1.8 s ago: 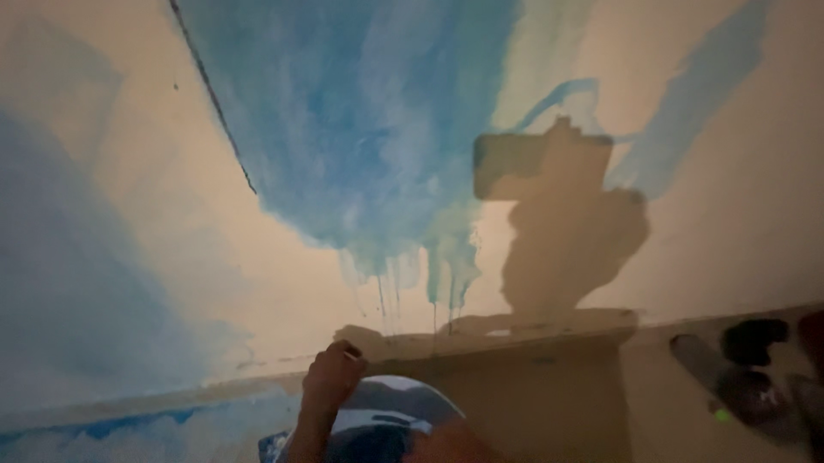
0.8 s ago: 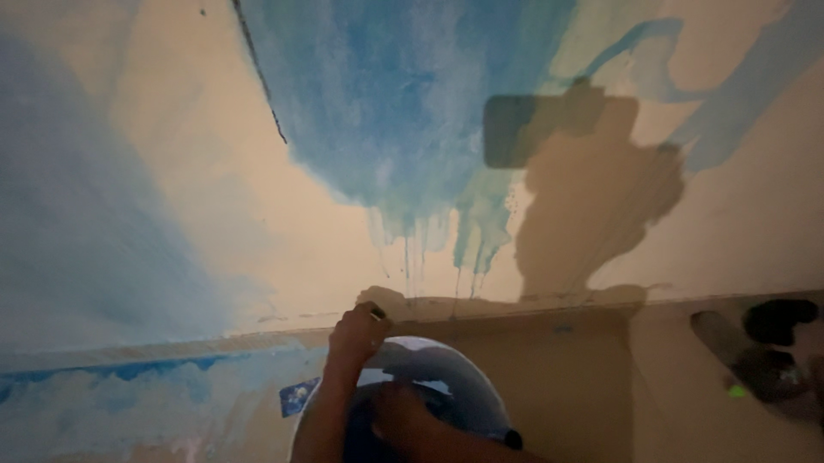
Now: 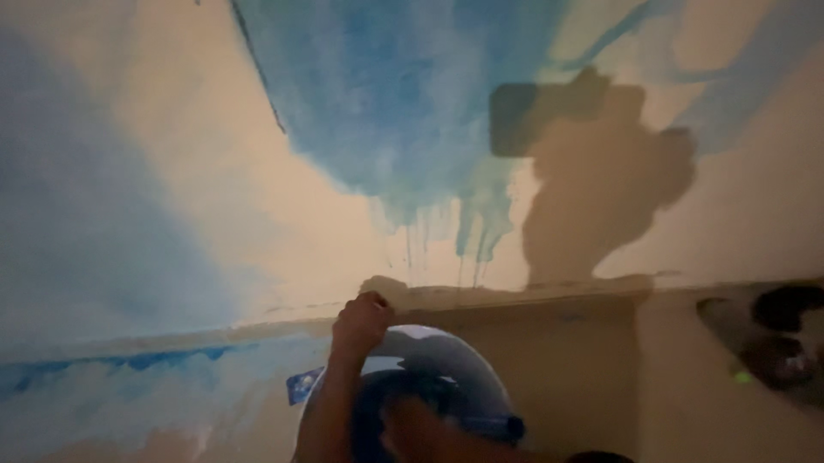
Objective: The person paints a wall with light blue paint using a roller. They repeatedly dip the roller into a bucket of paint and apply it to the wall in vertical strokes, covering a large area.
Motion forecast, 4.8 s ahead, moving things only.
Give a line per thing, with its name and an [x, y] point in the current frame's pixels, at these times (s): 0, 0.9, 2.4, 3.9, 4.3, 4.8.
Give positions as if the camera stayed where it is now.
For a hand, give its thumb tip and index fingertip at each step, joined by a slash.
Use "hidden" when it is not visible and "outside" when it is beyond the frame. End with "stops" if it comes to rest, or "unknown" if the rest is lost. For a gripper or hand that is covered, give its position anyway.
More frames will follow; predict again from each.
small paint roller with red handle: hidden [472, 358] [387, 235] [346, 267] [333, 253] [326, 261]
left hand: [389, 308]/[383, 306] [389, 308]/[379, 307] [399, 307]/[390, 299] [353, 285]/[370, 265] [341, 295]/[339, 273] [338, 310]/[335, 291]
right hand: [375, 436]/[377, 414] [508, 405]/[493, 375] [387, 278]/[384, 265] [339, 296]/[335, 295] [329, 287]/[330, 275] [330, 296]/[329, 286]

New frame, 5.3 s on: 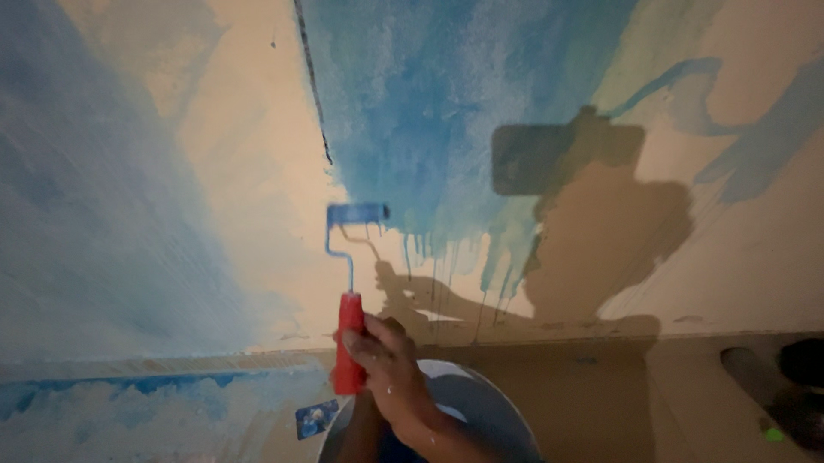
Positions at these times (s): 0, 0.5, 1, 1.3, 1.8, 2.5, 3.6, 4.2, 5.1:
small paint roller with red handle: [350, 296] [350, 300] [362, 307] [360, 295] [369, 303] [423, 318] [380, 151] [366, 140] [376, 125]
left hand: [342, 334]/[346, 311] [338, 352]/[340, 327] [355, 323]/[383, 308] [348, 331]/[354, 312] [356, 312]/[381, 301] [411, 335]/[401, 329] stops
right hand: [350, 321]/[346, 319] [343, 330]/[338, 332] [356, 340]/[358, 331] [359, 329]/[353, 324] [366, 335]/[362, 333] [432, 348]/[418, 339] [391, 196]/[379, 179] [375, 182]/[366, 175] [383, 175]/[375, 174]

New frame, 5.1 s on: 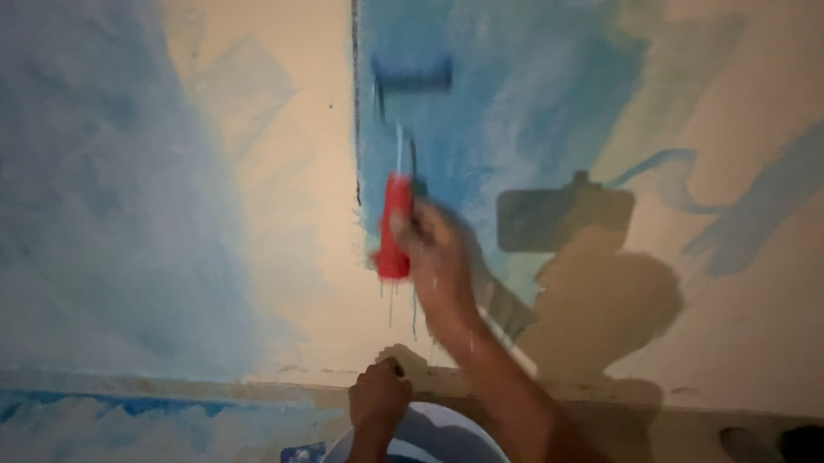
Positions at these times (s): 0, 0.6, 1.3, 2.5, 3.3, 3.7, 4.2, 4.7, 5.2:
small paint roller with red handle: [399, 176] [435, 191] [453, 202] [470, 262] [496, 255] [494, 177] [494, 213] [473, 290] [485, 232]
left hand: [403, 383]/[399, 374] [407, 385]/[399, 376] [409, 384]/[395, 376] [406, 360]/[398, 364] [503, 254]/[513, 295] [497, 187]/[509, 227] [496, 232]/[507, 252] [472, 300]/[480, 337] [494, 231]/[503, 271]
right hand: [401, 220]/[393, 219] [434, 232]/[428, 221] [455, 228]/[442, 241] [474, 289]/[467, 274] [502, 280]/[497, 255] [504, 213]/[482, 203] [503, 261]/[486, 246] [477, 322]/[463, 301] [491, 256]/[471, 247]

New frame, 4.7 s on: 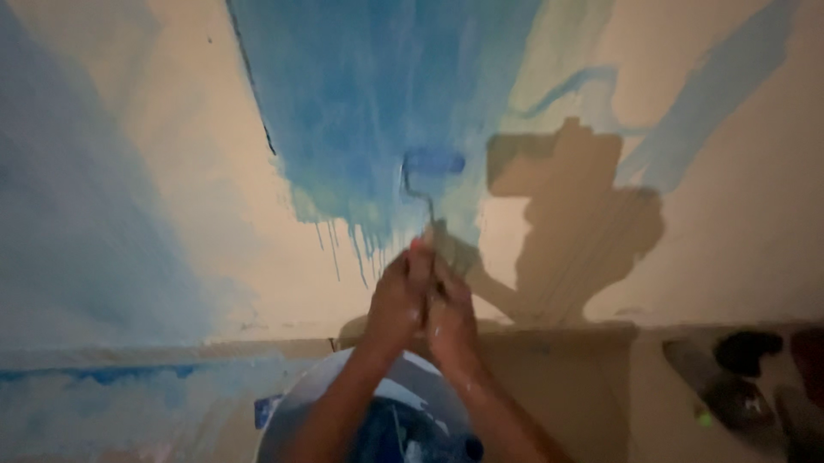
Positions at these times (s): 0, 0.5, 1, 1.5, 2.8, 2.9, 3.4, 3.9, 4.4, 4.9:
small paint roller with red handle: [424, 234] [424, 173] [401, 58] [374, 18] [271, 28] [275, 65] [266, 39] [258, 18] [260, 28] [263, 32]
left hand: [420, 243]/[435, 279] [428, 171]/[447, 212] [405, 61]/[432, 118] [379, 26]/[403, 97] [276, 30]/[315, 109] [281, 61]/[324, 129] [272, 36]/[313, 112] [261, 14]/[311, 101] [259, 21]/[308, 109] [266, 29]/[313, 106]
right hand: [427, 265]/[416, 246] [429, 198]/[414, 190] [413, 96]/[394, 106] [393, 68]/[368, 76] [292, 80]/[281, 85] [294, 106]/[283, 109] [279, 80]/[271, 79] [274, 68]/[269, 72] [275, 77]/[269, 87] [280, 73]/[277, 89]

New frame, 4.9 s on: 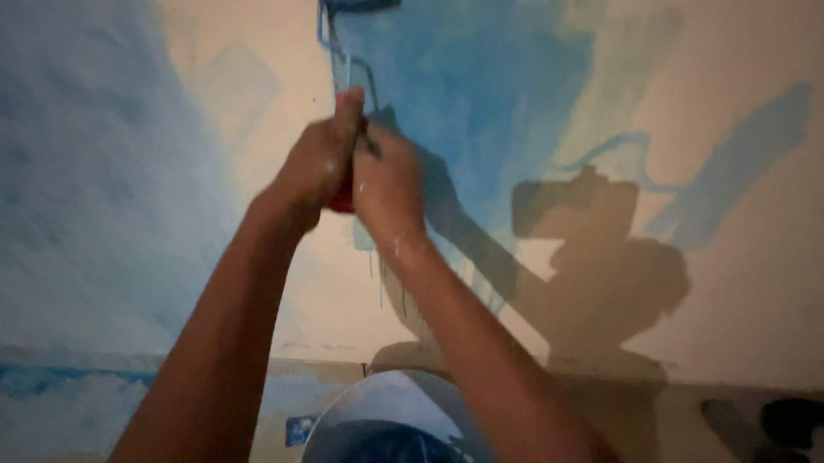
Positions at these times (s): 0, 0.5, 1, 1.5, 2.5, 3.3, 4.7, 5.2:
small paint roller with red handle: [345, 93] [347, 121] [351, 101] [378, 185] [413, 203] [433, 244] [438, 316] [432, 308]
left hand: [349, 91]/[375, 152] [349, 119]/[375, 176] [355, 106]/[374, 155] [376, 184]/[396, 230] [421, 208]/[438, 218] [441, 243]/[448, 267] [441, 310]/[455, 350] [433, 304]/[445, 346]
right hand: [357, 126]/[348, 137] [358, 159]/[350, 165] [366, 150]/[354, 148] [390, 224]/[375, 209] [428, 244]/[414, 221] [442, 267]/[426, 254] [439, 331]/[437, 309] [432, 336]/[432, 315]

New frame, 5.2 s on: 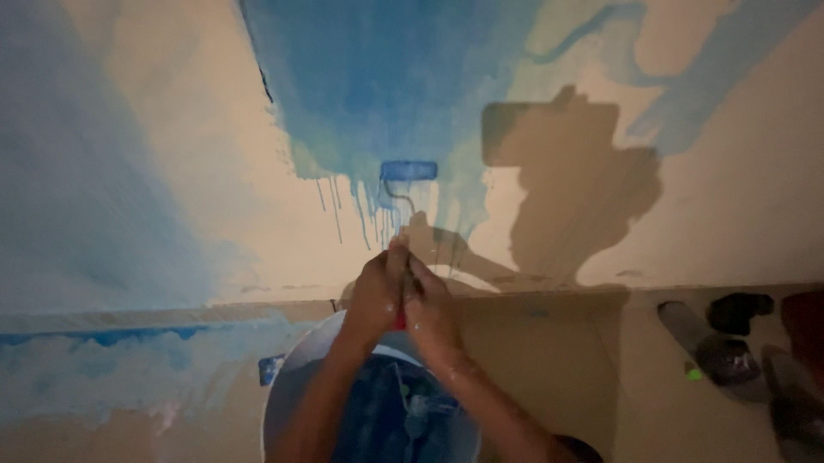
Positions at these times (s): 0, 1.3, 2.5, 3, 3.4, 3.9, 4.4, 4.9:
small paint roller with red handle: [398, 238] [345, 236] [309, 217] [462, 116] [450, 207] [441, 117] [422, 45] [425, 160]
left hand: [398, 234]/[415, 274] [351, 232]/[361, 269] [310, 213]/[338, 267] [464, 115]/[474, 164] [458, 209]/[467, 238] [436, 130]/[450, 168] [416, 64]/[437, 114] [433, 154]/[446, 215]
right hand: [400, 266]/[400, 244] [352, 258]/[344, 240] [318, 240]/[303, 231] [475, 157]/[461, 130] [448, 239]/[452, 199] [443, 156]/[444, 126] [414, 123]/[429, 96] [420, 190]/[437, 151]

